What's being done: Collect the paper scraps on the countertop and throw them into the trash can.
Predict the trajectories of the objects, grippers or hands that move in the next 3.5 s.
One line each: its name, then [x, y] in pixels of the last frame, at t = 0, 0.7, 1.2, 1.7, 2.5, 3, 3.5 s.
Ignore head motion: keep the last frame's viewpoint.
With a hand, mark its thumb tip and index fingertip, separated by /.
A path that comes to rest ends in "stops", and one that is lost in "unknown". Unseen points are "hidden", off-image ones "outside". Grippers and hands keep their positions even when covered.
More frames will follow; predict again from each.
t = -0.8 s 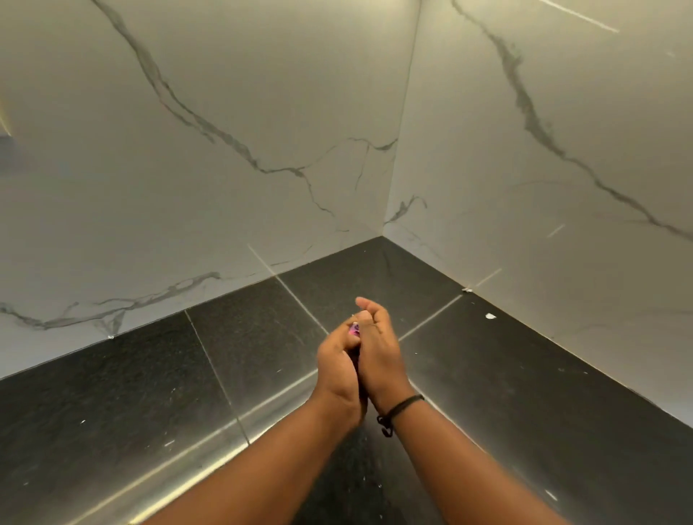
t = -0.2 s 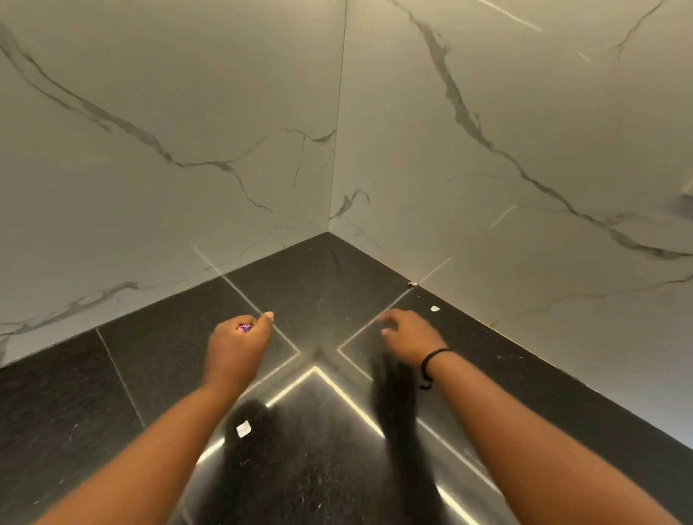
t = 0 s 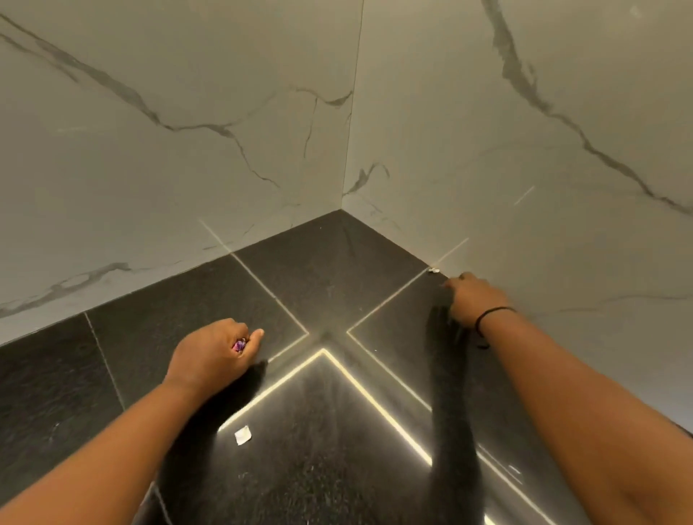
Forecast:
crumpled purple wrapper: [239, 345] [247, 350] [217, 377] outside outside outside outside
square white paper scrap: [243, 435] [243, 435] [223, 449] hidden hidden hidden hidden
left hand: [260, 331]/[238, 356] [263, 335]/[248, 353] [235, 366]/[217, 389] outside outside unknown
right hand: [456, 303]/[444, 286] [446, 322]/[446, 320] [222, 471]/[218, 450] outside outside outside outside

